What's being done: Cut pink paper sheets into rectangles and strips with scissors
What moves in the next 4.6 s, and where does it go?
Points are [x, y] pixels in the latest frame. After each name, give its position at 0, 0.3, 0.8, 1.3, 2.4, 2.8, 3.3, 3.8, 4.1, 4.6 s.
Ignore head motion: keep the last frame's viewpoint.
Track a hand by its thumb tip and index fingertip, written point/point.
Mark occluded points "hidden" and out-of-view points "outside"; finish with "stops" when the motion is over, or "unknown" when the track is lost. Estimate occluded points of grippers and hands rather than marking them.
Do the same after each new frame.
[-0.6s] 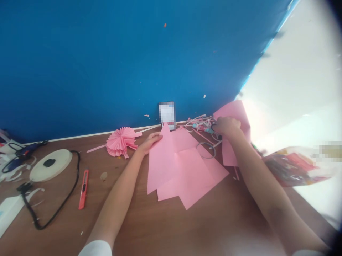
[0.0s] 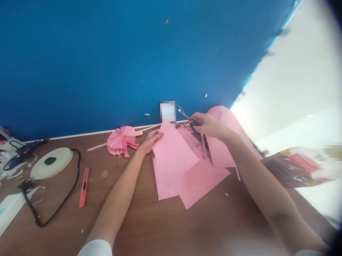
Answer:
black-handled scissors: [190, 119] [184, 129] [183, 129] [188, 114] [176, 130] [177, 125] [184, 115] [181, 120] [185, 117] [197, 107]
small pink paper sheet: [174, 153] [176, 152] [179, 151] [174, 133] [176, 142] [174, 140] [179, 127] [178, 128] [174, 124] [189, 109]
left hand: [163, 134]/[164, 132] [164, 134]/[166, 133] [163, 135]/[166, 132] [159, 133]/[166, 130] [163, 127]/[164, 129] [143, 121]/[146, 128] [151, 128]/[152, 127] [155, 131]/[156, 129] [164, 131]/[165, 134] [159, 132]/[158, 130]
right hand: [190, 128]/[189, 123] [183, 133]/[180, 130] [182, 133]/[180, 129] [187, 123]/[187, 116] [183, 131]/[180, 130] [186, 128]/[180, 125] [191, 123]/[185, 115] [189, 126]/[182, 119] [190, 125]/[184, 117] [199, 117]/[197, 106]

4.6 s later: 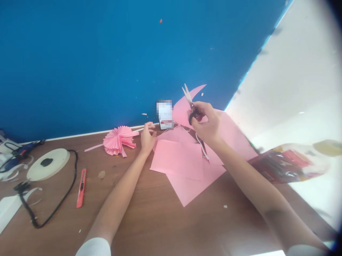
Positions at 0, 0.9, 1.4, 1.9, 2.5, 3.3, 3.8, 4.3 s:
black-handled scissors: [192, 106] [197, 107] [179, 122] [185, 119] [187, 134] [185, 136] stops
small pink paper sheet: [184, 108] [171, 141] [167, 135] [167, 130] [166, 128] [156, 122] stops
left hand: [156, 131]/[155, 130] [152, 124]/[162, 131] [159, 131]/[159, 126] [161, 135]/[163, 131] [157, 129]/[156, 125] stops
right hand: [194, 116]/[192, 104] [184, 120]/[188, 110] [180, 128]/[178, 124] [183, 126]/[183, 120] [185, 137]/[186, 133] [187, 142]/[185, 137] [186, 145]/[183, 140] [184, 144]/[182, 139]

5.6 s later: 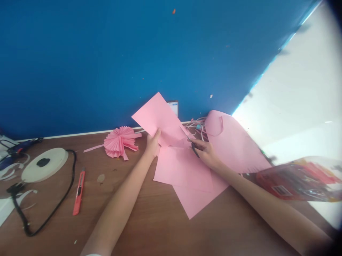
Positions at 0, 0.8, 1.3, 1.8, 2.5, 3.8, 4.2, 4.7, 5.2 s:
small pink paper sheet: [162, 123] [162, 123] [161, 123] [161, 123] [168, 125] [174, 133] [174, 135] [173, 133] [168, 127]
left hand: [160, 130]/[159, 126] [159, 130]/[159, 127] [160, 130]/[159, 126] [163, 132]/[160, 127] [168, 135]/[165, 130] [170, 137]/[167, 129] [169, 137]/[167, 130] [170, 135]/[166, 126] [164, 133]/[164, 130]

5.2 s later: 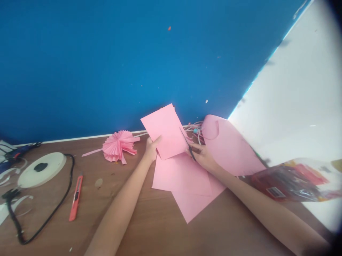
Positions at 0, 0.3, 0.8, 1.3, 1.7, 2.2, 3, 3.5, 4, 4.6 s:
small pink paper sheet: [166, 132] [165, 132] [167, 135] [170, 136] [169, 136] [169, 137] [172, 141] [174, 143] stops
left hand: [162, 137]/[162, 134] [162, 136]/[161, 134] [167, 139]/[164, 135] [169, 141]/[167, 137] [169, 141]/[167, 137] [169, 140]/[166, 136] [170, 144]/[168, 137] [173, 147]/[170, 137] stops
right hand: [187, 152]/[183, 145] [187, 152]/[183, 145] [185, 151]/[183, 145] [185, 148]/[183, 144] [185, 148]/[183, 143] [185, 148]/[182, 142] [186, 147]/[184, 142] stops

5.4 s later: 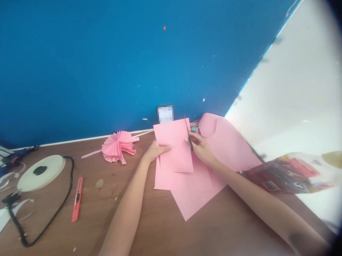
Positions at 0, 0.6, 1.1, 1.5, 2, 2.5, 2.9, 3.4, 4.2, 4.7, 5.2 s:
black-handled scissors: [189, 136] [191, 133] [180, 146] [180, 145] [195, 129] [204, 129] [204, 136] [210, 139] stops
small pink paper sheet: [174, 145] [159, 132] [149, 129] [136, 124] [127, 127] [131, 135] [134, 140] stops
rectangular pink paper sheet: [182, 178] [182, 178] [182, 178] [182, 178] [182, 178] [182, 178] [180, 171] [178, 170] [184, 171] [180, 170] [179, 174]
thin pink paper strip: hidden [181, 149] [181, 149] [181, 149] [181, 149] [181, 149] [181, 149] [181, 149] [191, 141] [189, 135] [189, 139]
left hand: [171, 148]/[170, 140] [151, 133]/[152, 128] [141, 132]/[144, 129] [141, 132]/[140, 127] [135, 133]/[145, 129] [142, 130]/[157, 134] [176, 151]/[174, 152] [173, 158]/[172, 151] [174, 159]/[174, 152] [173, 151]/[174, 145] [173, 155]/[173, 153]
right hand: [186, 142]/[183, 135] [188, 139]/[186, 134] [183, 150]/[179, 145] [184, 150]/[179, 146] [194, 137]/[196, 130] [206, 135]/[208, 133] [210, 140]/[207, 141] [193, 145]/[191, 144] [201, 144]/[200, 146] [201, 136]/[200, 138] [198, 143]/[197, 145]

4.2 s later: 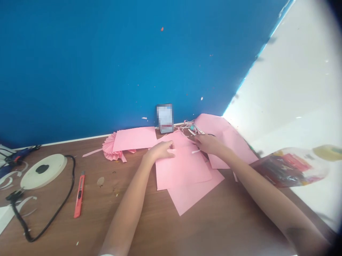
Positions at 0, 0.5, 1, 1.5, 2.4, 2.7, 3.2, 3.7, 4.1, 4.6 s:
rectangular pink paper sheet: [182, 167] [178, 166] [177, 170] [176, 174] stops
thin pink paper strip: [189, 139] [188, 133] [188, 137] [188, 137] [178, 137] [180, 149] [174, 148] [171, 150] [171, 150] [171, 152]
left hand: [173, 156]/[173, 150] [172, 148]/[173, 143] [172, 153]/[172, 151] [172, 152]/[170, 153] [176, 138]/[172, 140] [178, 142]/[174, 145] [171, 143]/[173, 141] [168, 142]/[172, 141] [169, 143]/[173, 143] [170, 144]/[175, 144]
right hand: [200, 142]/[198, 144] [200, 134]/[198, 136] [197, 140]/[196, 143] [200, 138]/[200, 141] [177, 124]/[174, 119] [170, 118]/[169, 106] [174, 122]/[169, 117] [173, 124]/[169, 119] [172, 123]/[168, 116] [169, 120]/[168, 110]

